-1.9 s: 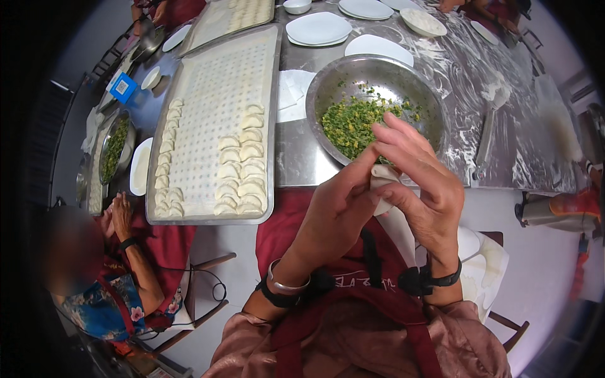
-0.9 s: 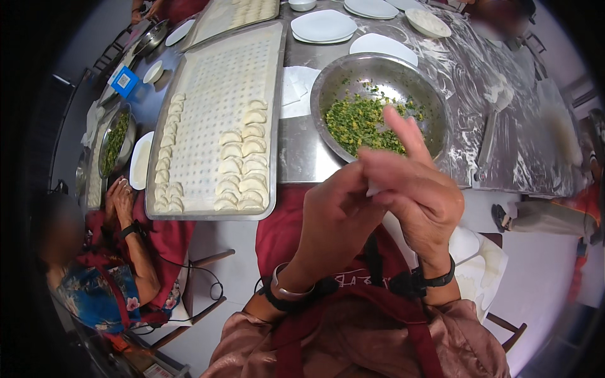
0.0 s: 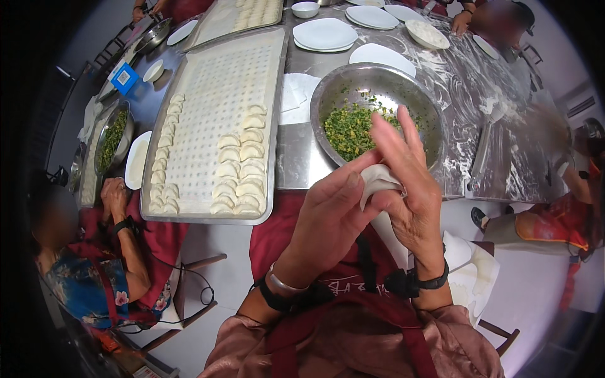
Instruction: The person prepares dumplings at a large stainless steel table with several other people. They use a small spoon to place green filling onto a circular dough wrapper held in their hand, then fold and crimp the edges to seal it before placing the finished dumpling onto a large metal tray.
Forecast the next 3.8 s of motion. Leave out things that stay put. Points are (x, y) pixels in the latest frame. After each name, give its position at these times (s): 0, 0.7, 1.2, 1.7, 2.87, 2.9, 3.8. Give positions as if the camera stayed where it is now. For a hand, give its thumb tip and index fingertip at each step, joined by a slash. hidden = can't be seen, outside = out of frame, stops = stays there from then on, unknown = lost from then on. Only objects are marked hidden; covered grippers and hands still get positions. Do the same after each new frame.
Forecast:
white crescent dumpling: (378, 183) (379, 181) (379, 185) (382, 195) (374, 182) (374, 181) (377, 189)
left hand: (354, 174)/(378, 154) (361, 181)/(378, 145) (359, 182)/(380, 150) (351, 173)/(395, 163) (379, 202)/(381, 162) (378, 201)/(381, 160) (380, 203)/(386, 172)
right hand: (376, 190)/(370, 138) (385, 179)/(393, 156) (385, 181)/(389, 167) (387, 195)/(388, 181) (384, 179)/(385, 173) (384, 179)/(385, 174) (384, 187)/(382, 182)

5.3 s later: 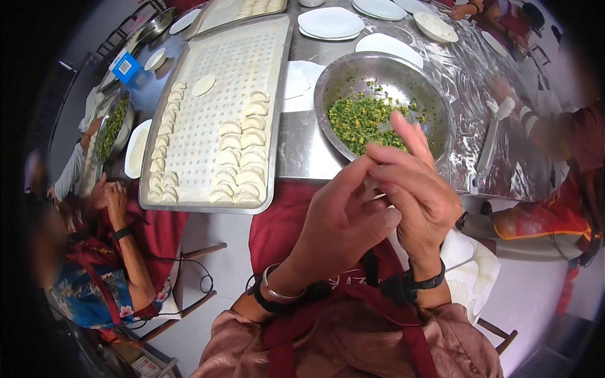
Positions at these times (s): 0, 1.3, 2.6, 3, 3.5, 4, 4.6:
white crescent dumpling: (378, 192) (217, 95) (236, 108) (235, 112) stops
round white dough wrapper: (203, 85) (203, 85) (203, 85) hidden hidden hidden (278, 116)
left hand: (390, 205)/(384, 158) (219, 104)/(223, 89) (236, 118)/(245, 109) (212, 94)/(206, 84) (215, 95)/(211, 92) (200, 111)/(200, 107) (250, 106)/(244, 100)
right hand: (377, 189)/(373, 158) (456, 165)/(458, 156) (442, 170)/(445, 161) (439, 179)/(443, 168) (440, 172)/(440, 164) (433, 168)/(434, 158) (417, 188)/(418, 163)

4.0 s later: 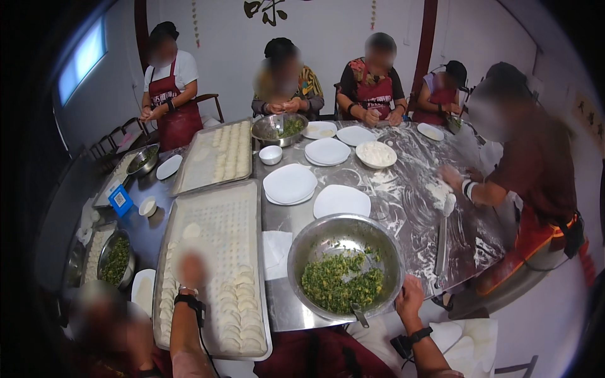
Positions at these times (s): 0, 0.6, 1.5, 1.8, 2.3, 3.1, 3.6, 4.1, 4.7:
round white dough wrapper: hidden (267, 302) (315, 313) (317, 313) (311, 309) (312, 294) (300, 302) (313, 291) (315, 291)
small flat metal filling spoon: (359, 315) (359, 315) (365, 262) (357, 268) (353, 266) (359, 282) (356, 268) (355, 267) (337, 303)
left hand: (198, 263)/(197, 260) (247, 289)/(243, 286) (310, 312)/(314, 300) (311, 308)/(316, 299) (303, 303)/(311, 291) (296, 285)/(311, 276) (288, 294)/(298, 285) (296, 280)/(314, 270) (296, 278)/(317, 267)
right hand: (402, 287)/(400, 278) (382, 315)/(377, 300) (375, 253)/(373, 251) (368, 258)/(365, 258) (371, 260)/(367, 259) (375, 283)/(370, 278) (368, 257)/(365, 258) (376, 260)/(369, 258) (365, 318)/(358, 314)

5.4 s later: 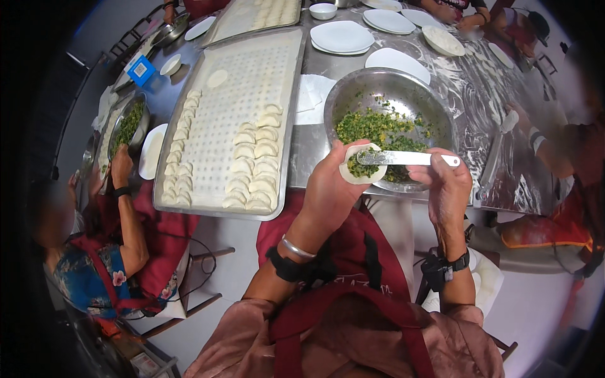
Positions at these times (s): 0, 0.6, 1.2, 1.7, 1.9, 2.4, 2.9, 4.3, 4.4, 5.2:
round white dough wrapper: (363, 163) (358, 164) (377, 175) (384, 193) (387, 192) (388, 184) (394, 163) (394, 173) (392, 171) (388, 181)
small flat metal filling spoon: (406, 158) (421, 167) hidden hidden hidden hidden (397, 191) hidden hidden hidden
left hand: (339, 141)/(374, 144) (332, 144)/(363, 141) (363, 159)/(384, 151) (381, 179)/(397, 173) (389, 177)/(405, 171) (399, 195)/(399, 164) (395, 174)/(393, 150) (389, 181)/(389, 152) (386, 180)/(386, 151) (383, 189)/(392, 155)
right hand: (436, 155)/(428, 150) (446, 173)/(445, 163) (391, 202)/(394, 192) (396, 186)/(399, 180) (402, 184)/(404, 179) (408, 174)/(413, 171) (418, 164)/(426, 149) (396, 181)/(406, 162) (397, 179)/(405, 164) (396, 186)/(399, 172)

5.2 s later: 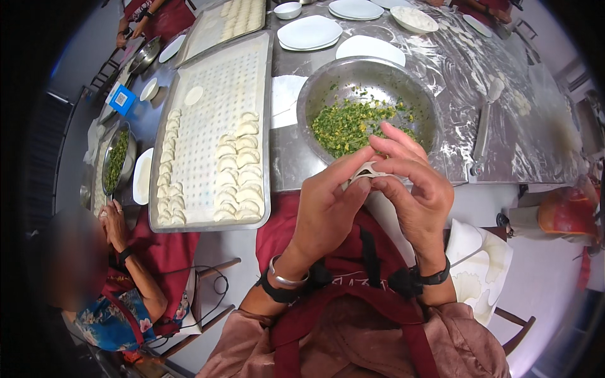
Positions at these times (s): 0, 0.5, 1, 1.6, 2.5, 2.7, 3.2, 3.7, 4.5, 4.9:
round white dough wrapper: (367, 174) (359, 172) (365, 169) (364, 175) (370, 184) (372, 181) (374, 187) (375, 200) (362, 187) (364, 187)
left hand: (363, 183)/(367, 146) (357, 182)/(366, 137) (369, 184)/(363, 145) (364, 189)/(364, 151) (375, 198)/(363, 142) (372, 194)/(354, 141) (367, 198)/(371, 155) (377, 204)/(378, 168) (373, 200)/(369, 166) (347, 175)/(375, 160)
right hand: (375, 179)/(376, 163) (376, 179)/(373, 160) (375, 176)/(380, 161) (374, 179)/(372, 164) (367, 186)/(366, 179) (367, 181)/(367, 174) (364, 184)/(361, 159) (364, 200)/(369, 191) (359, 197)/(353, 157) (360, 185)/(352, 145)

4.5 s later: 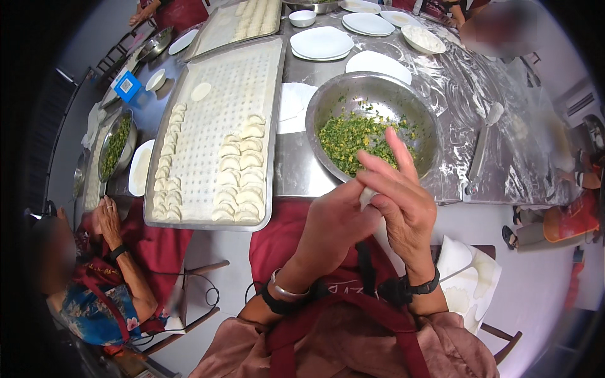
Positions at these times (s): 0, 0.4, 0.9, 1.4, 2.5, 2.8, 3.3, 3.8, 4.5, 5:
round white dough wrapper: (368, 198) (370, 197) (378, 188) (378, 193) (381, 212) (384, 192) (379, 198) (377, 202) (370, 211) (370, 211)
left hand: (376, 210)/(374, 178) (356, 184)/(380, 172) (361, 184)/(384, 160) (363, 188)/(384, 164) (354, 178)/(400, 188) (387, 212)/(392, 175) (375, 207)/(379, 172) (377, 208)/(386, 180) (375, 221)/(385, 187) (381, 224)/(376, 176)
right hand: (366, 206)/(363, 168) (369, 194)/(363, 156) (377, 184)/(382, 151) (386, 185)/(388, 176) (379, 216)/(379, 206) (384, 194)/(385, 184) (382, 188)/(380, 182) (378, 193)/(379, 186) (372, 216)/(373, 191) (371, 213)/(369, 188)

